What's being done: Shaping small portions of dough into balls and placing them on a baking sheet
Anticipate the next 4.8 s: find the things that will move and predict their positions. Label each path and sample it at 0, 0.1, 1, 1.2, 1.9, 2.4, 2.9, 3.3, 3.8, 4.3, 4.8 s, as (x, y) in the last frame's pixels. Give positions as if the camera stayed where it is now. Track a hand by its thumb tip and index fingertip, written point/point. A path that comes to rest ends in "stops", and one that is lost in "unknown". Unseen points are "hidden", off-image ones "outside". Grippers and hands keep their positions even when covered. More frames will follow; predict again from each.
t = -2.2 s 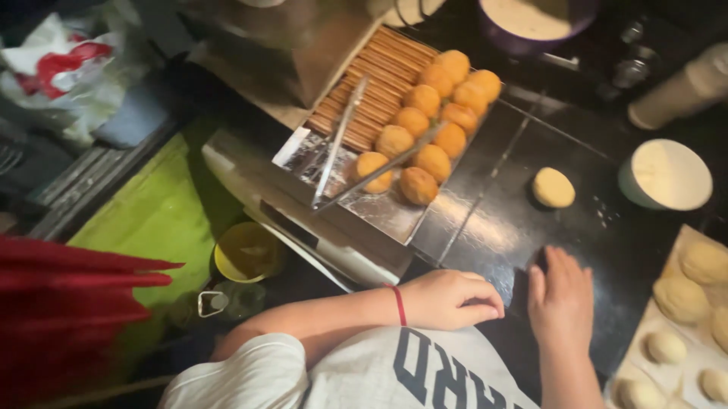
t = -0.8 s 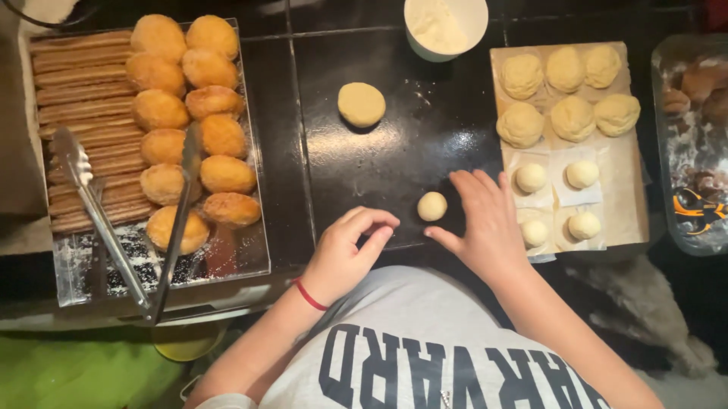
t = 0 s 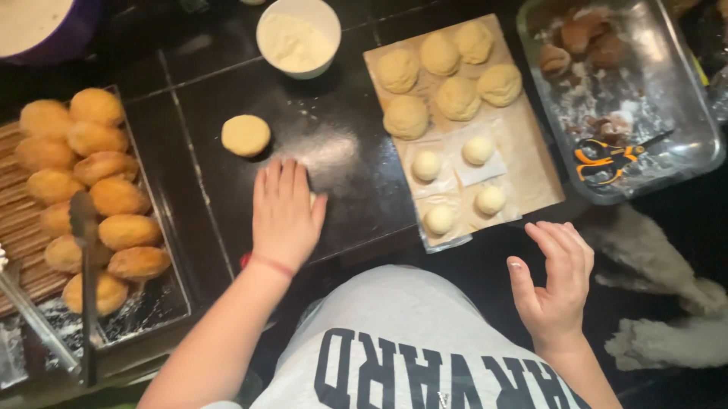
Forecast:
small dough ball: (312, 200) hidden hidden hidden hidden hidden hidden (337, 202) (348, 188) hidden hidden
left hand: (324, 196)/(303, 164) (330, 218)/(315, 183) (385, 200)/(387, 168) (355, 167)/(354, 129) (355, 176)/(350, 135) (386, 196)/(384, 168) (382, 236)/(379, 204) (347, 198)/(325, 187) (364, 177)/(336, 151) (390, 181)/(372, 149) (390, 219)/(385, 193)
right hand: (514, 258)/(530, 231) (525, 259)/(540, 232) (551, 258)/(563, 232) (549, 258)/(557, 232) (526, 256)/(537, 226) (546, 263)/(553, 238) (561, 265)/(567, 242) (565, 259)/(567, 234) (562, 251)/(563, 225) (547, 248)/(549, 223) (526, 252)/(530, 226)

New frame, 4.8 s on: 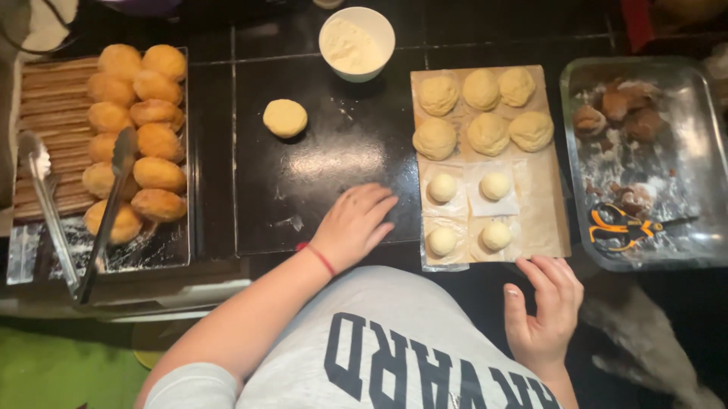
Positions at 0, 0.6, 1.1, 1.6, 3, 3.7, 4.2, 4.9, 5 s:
small dough ball: hidden (350, 199) (347, 197) (469, 187) (534, 185) stops
round piece of dough: (284, 118) (284, 118) (284, 118) (284, 118) (282, 118) (346, 171) (354, 216) (334, 236) (338, 235)
left hand: (392, 226)/(395, 200) (347, 215)/(357, 175) (304, 219)/(301, 188) (268, 214)/(265, 183) (298, 158)/(280, 119) (316, 160)/(326, 153) (334, 216)/(338, 198) (334, 227)/(337, 200) (324, 217)/(340, 209)
right hand: (513, 286)/(523, 262) (449, 268)/(457, 248) (349, 215)/(348, 181) (463, 201)/(477, 174) (532, 200)/(542, 165) (396, 214)/(397, 179) (355, 230)/(362, 204) (324, 270)/(322, 238) (328, 259)/(330, 238)

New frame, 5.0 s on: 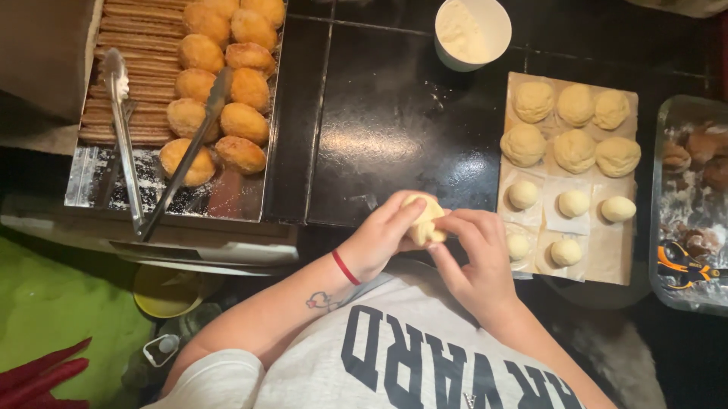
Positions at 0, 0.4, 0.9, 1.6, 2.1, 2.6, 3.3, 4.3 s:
round piece of dough: (424, 219) (418, 222) (448, 208) (433, 220) (434, 236) (434, 224) (432, 232) (425, 241)
left hand: (422, 200)/(432, 194) (428, 214)/(438, 197) (433, 202)/(440, 187) (450, 228)/(446, 203) (416, 197)/(444, 199) (450, 230)/(446, 206) (444, 218)/(448, 224) (434, 210)/(451, 209)
right hand: (430, 243)/(436, 222) (419, 249)/(423, 218) (458, 226)/(468, 202) (441, 243)/(449, 223) (453, 248)/(453, 228) (450, 239)/(450, 227) (431, 251)/(447, 224) (436, 248)/(434, 218)

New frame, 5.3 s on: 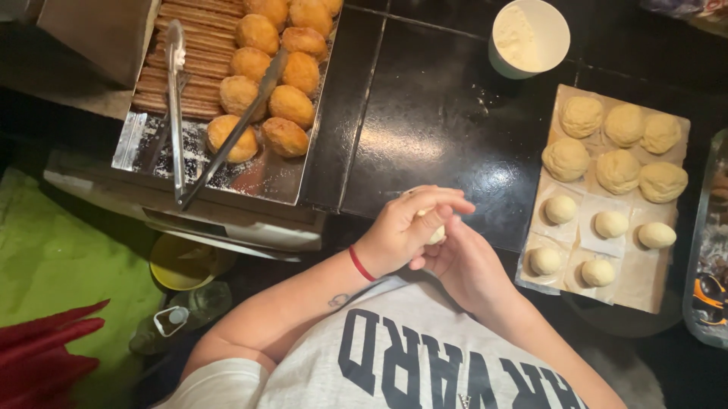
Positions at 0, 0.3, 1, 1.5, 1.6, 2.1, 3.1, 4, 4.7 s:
round piece of dough: (433, 229) (439, 196) (443, 186) (443, 183) (443, 183) (444, 180) hidden (440, 195) (459, 187)
left hand: (449, 212)/(466, 203) (397, 247)/(405, 156) (316, 222)/(361, 198) (295, 218)/(347, 206) (290, 215)/(340, 206) (293, 202)/(345, 199) (309, 195)/(353, 196) (346, 193)/(379, 198) (415, 200)/(424, 185)
right hand: (451, 215)/(417, 225) (440, 212)/(458, 182) (452, 189)/(457, 169) (445, 161)/(459, 136) (448, 199)/(451, 175) (439, 176)/(459, 147) (393, 145)/(404, 108) (435, 216)/(446, 186) (476, 223)/(522, 178)

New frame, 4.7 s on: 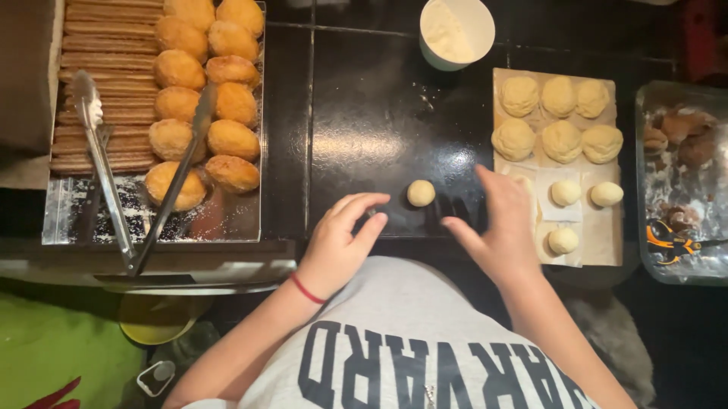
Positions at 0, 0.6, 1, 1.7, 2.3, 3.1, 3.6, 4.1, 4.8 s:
round piece of dough: (421, 193) (414, 145) hidden hidden hidden hidden hidden hidden (415, 196)
left hand: (381, 214)/(387, 197) (434, 140)/(411, 94) (488, 192)/(485, 160) (474, 181)/(483, 155) (473, 179)/(477, 152) (456, 161)/(450, 115) (478, 185)/(484, 156) (459, 220)/(467, 193) (472, 157)/(480, 128)
right hand: (445, 221)/(479, 169) (616, 300)/(639, 280) (631, 313)/(652, 295) (637, 312)/(657, 291) (624, 303)/(644, 284) (620, 300)/(637, 279) stops

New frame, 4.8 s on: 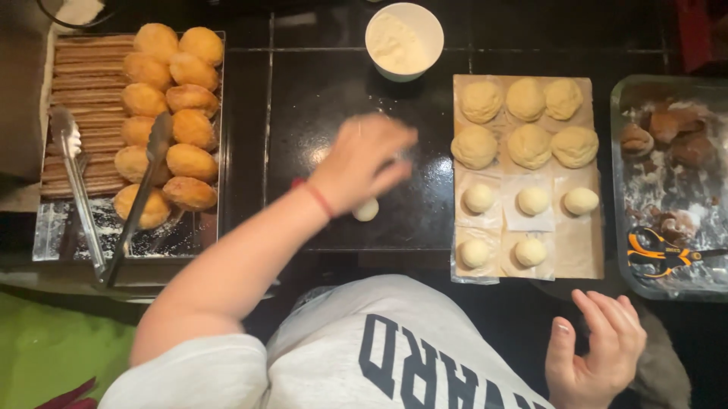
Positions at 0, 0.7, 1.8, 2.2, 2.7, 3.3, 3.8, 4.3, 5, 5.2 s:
round piece of dough: (365, 208) (365, 208) (365, 208) (367, 191) hidden hidden hidden hidden hidden hidden
left hand: (407, 168)/(415, 138) (389, 52)/(392, 51) (344, 177)/(338, 185) (374, 204)/(373, 176) (401, 163)/(404, 138) (386, 145)/(381, 120) (414, 155)/(413, 120) (419, 176)/(428, 156) (405, 173)/(391, 141) (362, 207)/(375, 182)
right hand: (564, 320)/(579, 296) (575, 347)/(593, 325) (543, 317)/(553, 294) (548, 317)/(558, 296) (554, 322)/(564, 300) (561, 327)/(572, 305) (557, 330)/(567, 309) (555, 329)/(565, 309) (558, 334)/(567, 313) (558, 334)/(567, 315)

